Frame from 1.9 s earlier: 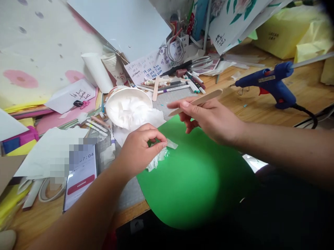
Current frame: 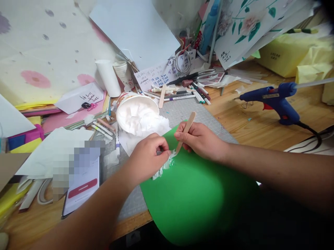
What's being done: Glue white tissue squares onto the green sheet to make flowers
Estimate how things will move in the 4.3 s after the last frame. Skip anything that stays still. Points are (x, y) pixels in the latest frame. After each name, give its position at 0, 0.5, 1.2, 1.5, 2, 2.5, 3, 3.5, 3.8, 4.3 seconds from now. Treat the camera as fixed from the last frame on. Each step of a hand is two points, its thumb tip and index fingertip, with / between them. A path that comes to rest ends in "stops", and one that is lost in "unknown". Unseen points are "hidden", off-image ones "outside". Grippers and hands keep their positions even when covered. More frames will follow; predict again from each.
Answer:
pointed wooden craft stick: (185, 133) (185, 100) (181, 107) (186, 110) (160, 111) (169, 103) (177, 104) (175, 110) (208, 109) (200, 123)
white tissue square: hidden hidden (166, 126) (172, 127) hidden hidden hidden hidden (187, 114) (187, 114)
white tissue square: hidden hidden hidden hidden hidden (153, 127) (148, 129) (159, 134) (176, 152) (170, 151)
left hand: (168, 151)/(167, 154) (166, 150)/(167, 150) (161, 142)/(160, 136) (153, 138)/(153, 140) (147, 143)/(151, 142) (156, 138)/(154, 128) (146, 134)/(145, 132) (156, 137)/(152, 136) (172, 150)/(168, 150) (167, 149)/(168, 147)
right hand: (174, 136)/(181, 140) (171, 107)/(177, 117) (164, 126)/(171, 126) (171, 125)/(176, 124) (156, 120)/(157, 115) (153, 126)/(164, 123) (163, 117)/(170, 121) (160, 132)/(167, 134) (194, 96)/(190, 119) (190, 116)/(192, 129)

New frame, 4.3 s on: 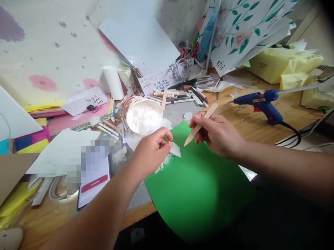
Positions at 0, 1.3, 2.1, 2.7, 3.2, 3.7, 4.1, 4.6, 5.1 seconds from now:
pointed wooden craft stick: (201, 124) (200, 130) (200, 126) (192, 137) (190, 140) (188, 139) (184, 139) (184, 139) (188, 138)
white tissue square: (175, 149) (176, 154) (180, 151) (181, 157) (178, 157) (177, 156) (176, 158) (177, 157) (175, 155)
left hand: (173, 147)/(173, 146) (175, 151)/(177, 154) (177, 148)/(176, 150) (175, 154)/(175, 158) (174, 154)/(173, 158) (172, 155)/(172, 158) (174, 156)/(172, 158) (174, 154)/(171, 157) (175, 153)/(171, 156)
right hand: (193, 119)/(195, 130) (189, 130)/(193, 135) (190, 124)/(194, 128) (181, 141)/(185, 144) (178, 145)/(184, 147) (177, 144)/(183, 147) (176, 144)/(180, 147) (176, 144)/(181, 146) (177, 144)/(183, 144)

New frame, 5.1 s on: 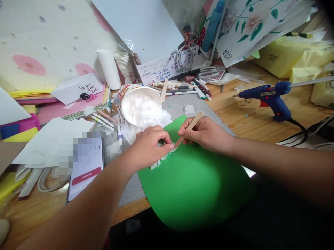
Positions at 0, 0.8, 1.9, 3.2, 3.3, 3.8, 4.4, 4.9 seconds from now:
pointed wooden craft stick: (188, 129) (172, 105) (182, 130) (195, 134) (194, 134) (187, 133) (191, 138) (188, 126)
left hand: (173, 145)/(169, 148) (171, 146)/(169, 149) (164, 147)/(176, 152) (172, 149)/(171, 153) (172, 150)/(171, 153) (170, 148)/(168, 152) (167, 148)/(169, 151) (171, 150)/(169, 151)
right hand: (176, 135)/(182, 136) (166, 113)/(167, 111) (181, 148)/(180, 148) (182, 136)/(187, 142) (181, 137)/(185, 144) (178, 138)/(181, 143) (181, 138)/(185, 141) (182, 120)/(187, 127)

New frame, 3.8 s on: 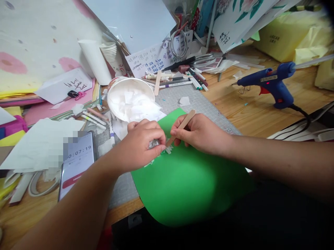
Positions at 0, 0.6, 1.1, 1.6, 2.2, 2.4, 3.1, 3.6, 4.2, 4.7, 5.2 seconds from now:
pointed wooden craft stick: (181, 128) (184, 133) (181, 120) (158, 104) (180, 100) (194, 142) (183, 137) (181, 139) (213, 175) (202, 182) (196, 178)
white tissue square: hidden hidden hidden hidden (166, 123) (194, 171) (179, 155) (178, 158) (166, 163) (166, 157) (166, 154)
left hand: (163, 145)/(162, 149) (161, 144)/(163, 148) (165, 146)/(163, 148) (160, 146)/(161, 149) (161, 144)/(162, 147) (163, 143)/(163, 143) (170, 151)/(180, 160) (171, 161)/(174, 167) (159, 165)/(164, 165) (159, 163)/(167, 161) (162, 174)/(170, 168)
right hand: (171, 133)/(175, 139) (173, 134)/(179, 136) (174, 114)/(180, 122) (159, 113)/(154, 108) (168, 125)/(176, 123) (190, 163)/(194, 161) (183, 152)/(186, 154) (182, 153)/(185, 154) (194, 179)/(184, 183) (188, 180)/(180, 176) (185, 171)/(183, 175)

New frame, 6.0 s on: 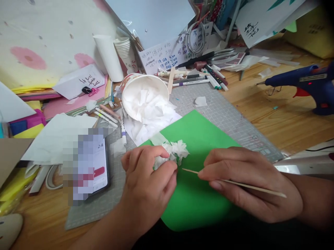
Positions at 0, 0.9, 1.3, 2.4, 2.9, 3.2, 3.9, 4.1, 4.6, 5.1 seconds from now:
pointed wooden craft stick: (234, 183) (226, 147) (239, 108) (214, 131) (186, 151) (187, 151) (241, 210) (222, 201) (211, 189) (212, 121)
white tissue square: (173, 159) (184, 152) (178, 162) hidden hidden hidden hidden hidden hidden hidden
white tissue square: hidden hidden hidden (198, 162) (185, 168) (183, 167) (184, 171) (182, 167) (178, 161) (179, 162)
left hand: (168, 166)/(174, 171) (176, 154)/(177, 159) (177, 171)/(179, 160) (179, 174)/(182, 160) (174, 157)/(176, 159) (175, 172)/(183, 163) (176, 162)/(178, 168) (176, 161)/(177, 165) (170, 163)/(175, 159) (165, 159)/(169, 163)
right hand: (215, 182)/(202, 183) (213, 148)/(204, 153) (227, 101)/(216, 121) (203, 169)/(208, 166) (196, 162)/(194, 165) (193, 161)/(194, 164) (210, 200)/(200, 194) (205, 193)/(193, 185) (200, 184)/(185, 176) (204, 113)/(200, 127)

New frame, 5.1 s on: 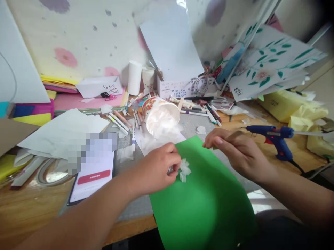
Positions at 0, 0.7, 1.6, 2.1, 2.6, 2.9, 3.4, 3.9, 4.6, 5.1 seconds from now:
pointed wooden craft stick: (217, 146) (177, 121) (210, 132) (184, 155) (188, 153) (228, 133) (198, 156) (192, 153) (206, 152) (219, 162)
white tissue square: hidden hidden (190, 154) (183, 169) (185, 171) (184, 169) (183, 172) (183, 170) (185, 166) hidden
white tissue square: hidden hidden hidden hidden hidden (187, 159) hidden hidden (189, 155) (189, 167)
left hand: (172, 170)/(175, 175) (171, 171)/(174, 174) (173, 166)/(175, 169) (174, 172)/(175, 168) (174, 169)/(178, 173) (174, 169)/(177, 174) (177, 170)/(180, 171) (178, 175)/(178, 170) (176, 164)/(176, 167) (190, 179)/(187, 166)
right hand: (212, 140)/(207, 149) (175, 131)/(175, 132) (195, 149)/(196, 152) (188, 161)/(189, 166) (186, 159)/(189, 164) (204, 138)/(200, 153) (184, 166)/(184, 168) (182, 164)/(183, 169) (197, 157)/(195, 155) (198, 173)/(207, 168)

